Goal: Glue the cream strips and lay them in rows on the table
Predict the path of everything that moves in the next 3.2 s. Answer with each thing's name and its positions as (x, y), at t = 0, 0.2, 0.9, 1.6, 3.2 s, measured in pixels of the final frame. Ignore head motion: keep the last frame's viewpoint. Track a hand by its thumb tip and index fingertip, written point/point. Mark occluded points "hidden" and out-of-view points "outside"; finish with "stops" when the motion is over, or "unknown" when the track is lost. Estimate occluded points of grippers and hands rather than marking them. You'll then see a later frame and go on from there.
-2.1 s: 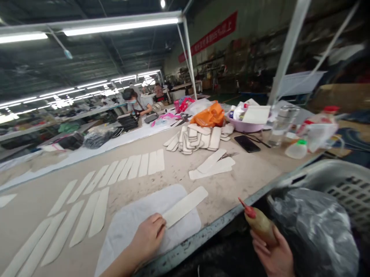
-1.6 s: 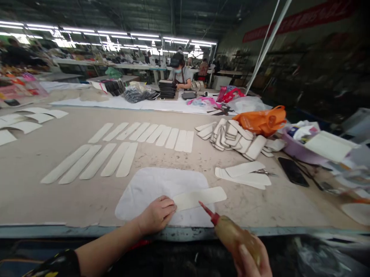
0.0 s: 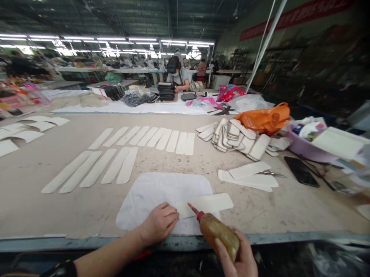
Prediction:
amber glue bottle with red nozzle: (217, 234) (206, 233) (250, 238) (228, 235) (266, 247)
right hand: (220, 241)/(231, 231) (208, 241)/(218, 229) (252, 244)/(265, 239) (229, 241)/(239, 232) (275, 258)/(284, 253)

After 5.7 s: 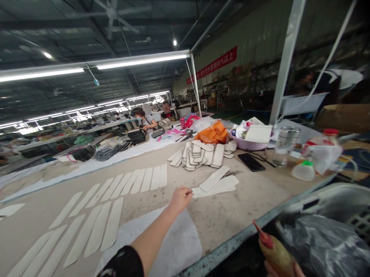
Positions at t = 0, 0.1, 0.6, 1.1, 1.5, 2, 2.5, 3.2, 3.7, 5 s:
amber glue bottle with red nozzle: hidden hidden hidden (274, 256) (238, 253) (185, 267) (197, 254) (198, 259) (190, 276) (223, 239)
cream strip: (217, 187) (217, 187) (219, 184) (211, 188) (178, 236) (173, 236) (172, 236) (175, 235) stops
left hand: (191, 194)/(193, 193) (202, 191)/(203, 190) (207, 188)/(204, 187) (186, 206)/(189, 206) (152, 263)/(158, 258) (152, 267)/(157, 269) (152, 267)/(157, 268) (153, 268)/(158, 269) (153, 268)/(157, 271) (154, 266)/(160, 264)

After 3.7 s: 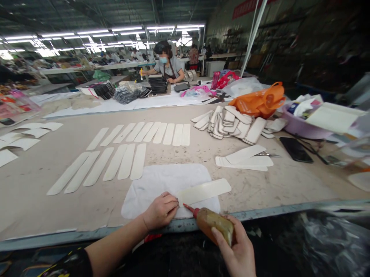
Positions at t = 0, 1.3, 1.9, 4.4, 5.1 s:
amber glue bottle with red nozzle: (213, 225) (251, 210) (258, 214) (296, 237) (295, 234)
cream strip: (202, 192) (202, 192) (200, 192) hidden (151, 160)
right hand: (216, 229)/(224, 217) (250, 215)/(262, 210) (261, 217)/(271, 214) (310, 247)/(302, 243) (312, 244)/(301, 238)

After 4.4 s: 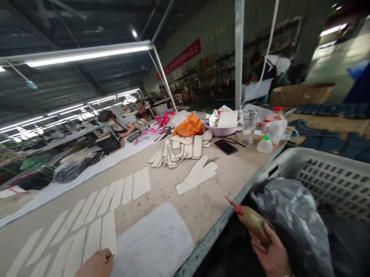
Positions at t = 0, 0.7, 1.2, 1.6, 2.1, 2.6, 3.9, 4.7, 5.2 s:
amber glue bottle with red nozzle: (254, 222) (253, 220) (250, 220) (248, 226) (192, 253) (174, 261) (183, 268) (204, 235) (208, 228)
cream strip: (196, 170) (198, 169) (198, 169) (178, 221) (171, 229) (168, 231) (169, 232) stops
right hand: (262, 225)/(262, 224) (263, 221)/(259, 220) (259, 221)/(257, 221) (256, 227)/(251, 219) (194, 259)/(201, 237) (176, 265)/(182, 246) (184, 272)/(190, 249) (204, 240)/(211, 224) (207, 231)/(215, 218)

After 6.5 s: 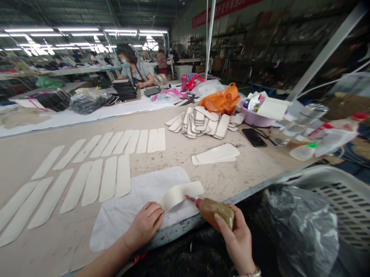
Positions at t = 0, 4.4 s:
amber glue bottle with red nozzle: (216, 212) (267, 220)
left hand: (162, 214)/(166, 213) (203, 160)/(201, 161)
right hand: (219, 216)/(227, 207) (275, 223)/(266, 219)

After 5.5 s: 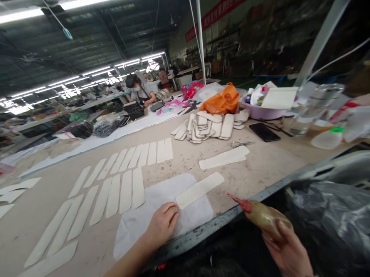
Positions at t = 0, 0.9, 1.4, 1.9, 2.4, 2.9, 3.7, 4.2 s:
amber glue bottle with red nozzle: hidden (202, 208) (234, 194) (218, 204) (208, 215) (240, 203) (237, 196) (243, 190)

